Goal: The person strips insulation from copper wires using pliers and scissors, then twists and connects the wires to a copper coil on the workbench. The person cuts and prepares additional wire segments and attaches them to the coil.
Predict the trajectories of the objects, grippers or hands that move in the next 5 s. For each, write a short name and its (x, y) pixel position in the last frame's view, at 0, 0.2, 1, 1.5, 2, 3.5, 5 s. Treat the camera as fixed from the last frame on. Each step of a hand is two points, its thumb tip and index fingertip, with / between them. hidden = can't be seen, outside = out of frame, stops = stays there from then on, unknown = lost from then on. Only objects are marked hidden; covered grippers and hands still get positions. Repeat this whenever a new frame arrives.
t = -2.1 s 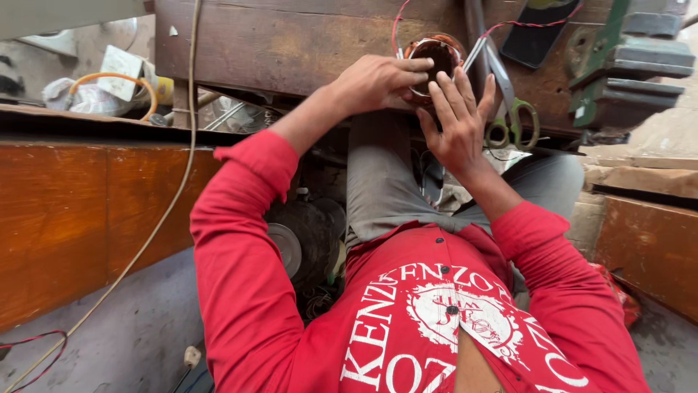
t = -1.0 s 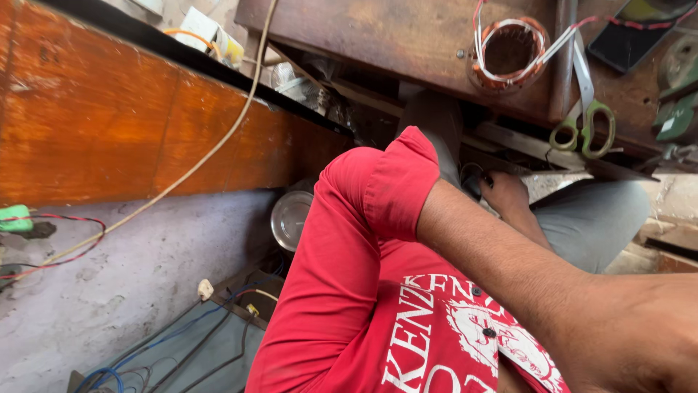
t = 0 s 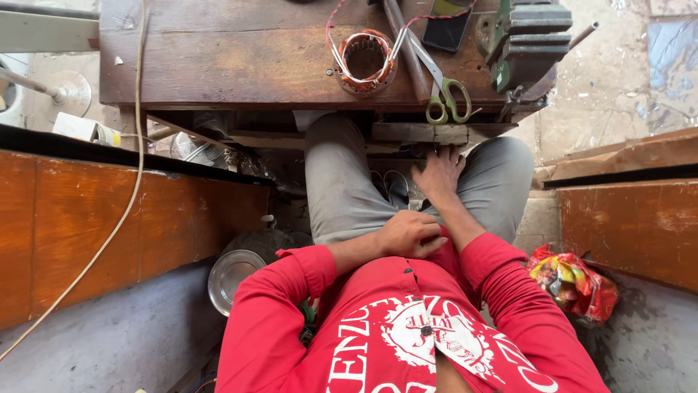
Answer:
wooden drawer: (442, 132) (438, 131) (445, 140) (451, 169) (444, 163) (441, 166) (453, 164)
left hand: (442, 244)/(433, 238) (442, 240)/(432, 235) (392, 174)/(398, 175) (403, 181)/(400, 171) (413, 191)/(405, 165) (415, 191)/(411, 169) (445, 213)/(444, 208)
right hand: (414, 169)/(429, 151) (415, 172)/(427, 151) (424, 169)/(434, 169) (421, 208)/(436, 202) (415, 155)/(417, 141) (416, 130)/(417, 119) (414, 166)/(407, 153)

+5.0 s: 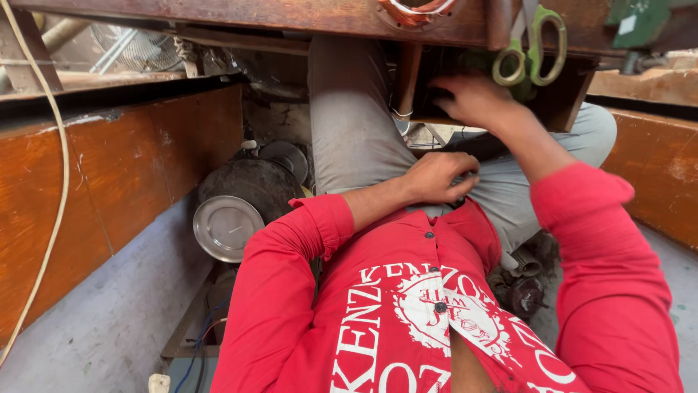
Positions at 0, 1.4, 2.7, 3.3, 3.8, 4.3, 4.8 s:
green-handled scissors: (529, 31) (529, 31) (529, 31) (529, 31) (520, 0) (396, 155) (425, 84)
wooden drawer: (493, 109) (484, 96) (461, 64) stops
long white wire: hidden (290, 176) (317, 138) (222, 90) (161, 115) (179, 182) (223, 137)
left hand: (475, 182)/(473, 173) (285, 148)/(307, 140) (281, 120)/(268, 130) (206, 99)/(227, 107) (108, 108)/(174, 118) (101, 136)/(160, 159) (215, 151)/(235, 144)
right hand: (440, 104)/(433, 81) (479, 122)/(473, 122) (307, 178)/(289, 162) (478, 74)/(493, 39) (516, 45)/outside (432, 178)/(384, 148) (460, 133)/(417, 81)

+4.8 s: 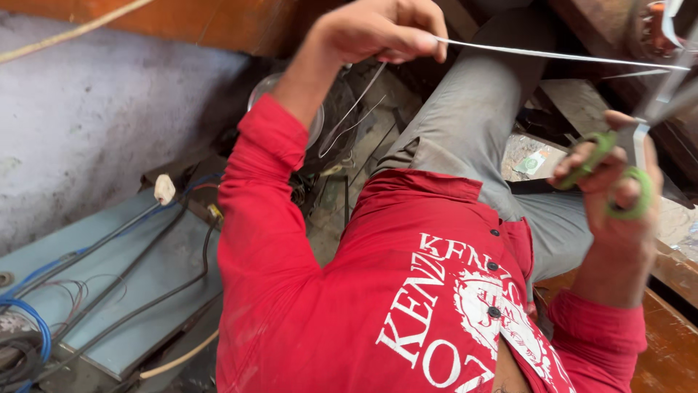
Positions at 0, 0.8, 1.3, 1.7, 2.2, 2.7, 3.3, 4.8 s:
green-handled scissors: (633, 136) (604, 147) (559, 139) (556, 145) (561, 152) (563, 157) (547, 22) outside
long white wire: (442, 42) (467, 66) (537, 99) (521, 90) (553, 109) (553, 112) (470, 127) (493, 105)
left hand: (429, 46)/(436, 56) (454, 63)/(456, 52) (540, 137)/(574, 105) (492, 98)/(489, 109) (546, 133)/(572, 109) (515, 139)/(540, 143) (460, 124)/(467, 117) (502, 164)/(493, 163)
right hand: (636, 191)/(606, 132) (614, 210)/(584, 149) (569, 204)/(543, 145) (564, 195)/(531, 135) (563, 209)/(523, 142) (603, 215)/(525, 158) (516, 61)/(561, 27) (600, 196)/(618, 185)

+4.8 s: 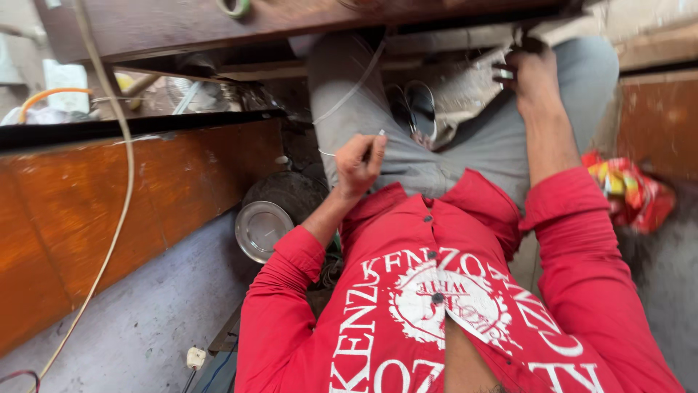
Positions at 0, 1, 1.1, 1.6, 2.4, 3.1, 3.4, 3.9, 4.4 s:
long white wire: (333, 111) (300, 113) (307, 110) (321, 109) (324, 108) (327, 132) (330, 126) (341, 121) (335, 125)
left hand: (384, 138)/(380, 142) (369, 130)/(365, 134) (373, 129)/(369, 133) (381, 128)/(376, 133) (385, 124)/(380, 130) (403, 133)/(393, 133) (408, 127)/(401, 126) (420, 129)/(414, 126) (413, 124)/(406, 124)
right hand: (515, 60)/(523, 35) (451, 74)/(446, 68) (428, 90)/(426, 80) (417, 98)/(415, 93) (419, 96)/(419, 91) (410, 88)/(408, 84) (421, 93)/(424, 90) (417, 99)/(420, 95) (402, 104)/(402, 99)

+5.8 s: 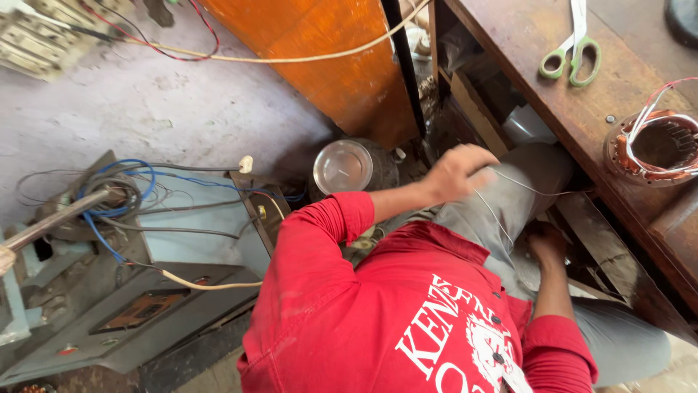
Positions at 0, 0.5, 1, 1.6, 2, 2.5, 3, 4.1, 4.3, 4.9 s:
green-handled scissors: (577, 42) (577, 42) (577, 42) (590, 42) (591, 53) (555, 95) (437, 151) (416, 106) (420, 100) (421, 94)
short white wire: hidden hidden hidden (399, 55) (391, 59) (392, 58) (401, 53) (398, 43) (401, 41) (400, 36)
left hand: (487, 177)/(490, 163) (444, 41)/(410, 24) (433, 24)/(430, 28) (404, 85)/(409, 82) (396, 87)/(402, 81) (393, 81)/(405, 85) (401, 68)/(417, 68) (406, 61)/(419, 54) (410, 59)/(424, 54) (410, 54)/(424, 48)
right hand: (526, 223)/(527, 221) (528, 224)/(529, 222) (526, 232)/(536, 231) (548, 66)/(585, 42) (558, 76)/(604, 52) (530, 99)/(547, 77) (440, 150)/(432, 137) (420, 84)/(410, 91) (427, 72)/(413, 82) (428, 67)/(419, 77)

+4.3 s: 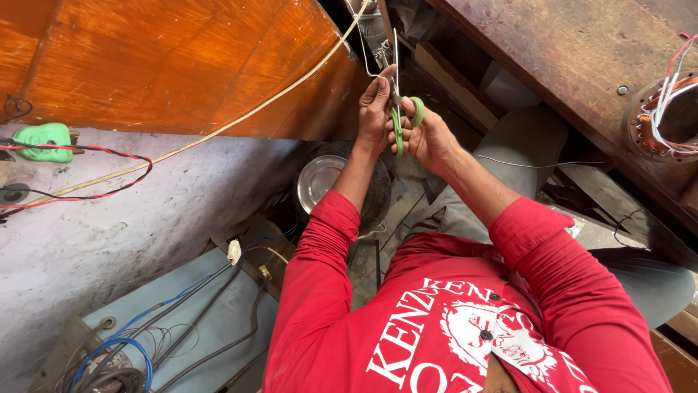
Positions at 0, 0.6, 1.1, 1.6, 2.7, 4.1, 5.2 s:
green-handled scissors: (396, 103) (395, 94) (400, 88) (437, 91) (575, 226) (533, 233) (534, 250)
short white wire: (365, 61) (362, 55) (365, 55) (380, 89) (549, 247) (571, 227) (585, 230)
left hand: (382, 79)/(394, 67) (379, 72)/(392, 60) (385, 73)/(397, 60) (360, 83)/(379, 76) (537, 249)/(567, 205) (563, 232)/(569, 226) (579, 232)/(589, 225)
right hand: (411, 98)/(396, 109) (410, 91)/(401, 101) (419, 85)/(400, 99) (458, 95)/(429, 99) (547, 252)/(587, 227) (501, 278)/(558, 238) (530, 309)/(531, 246)

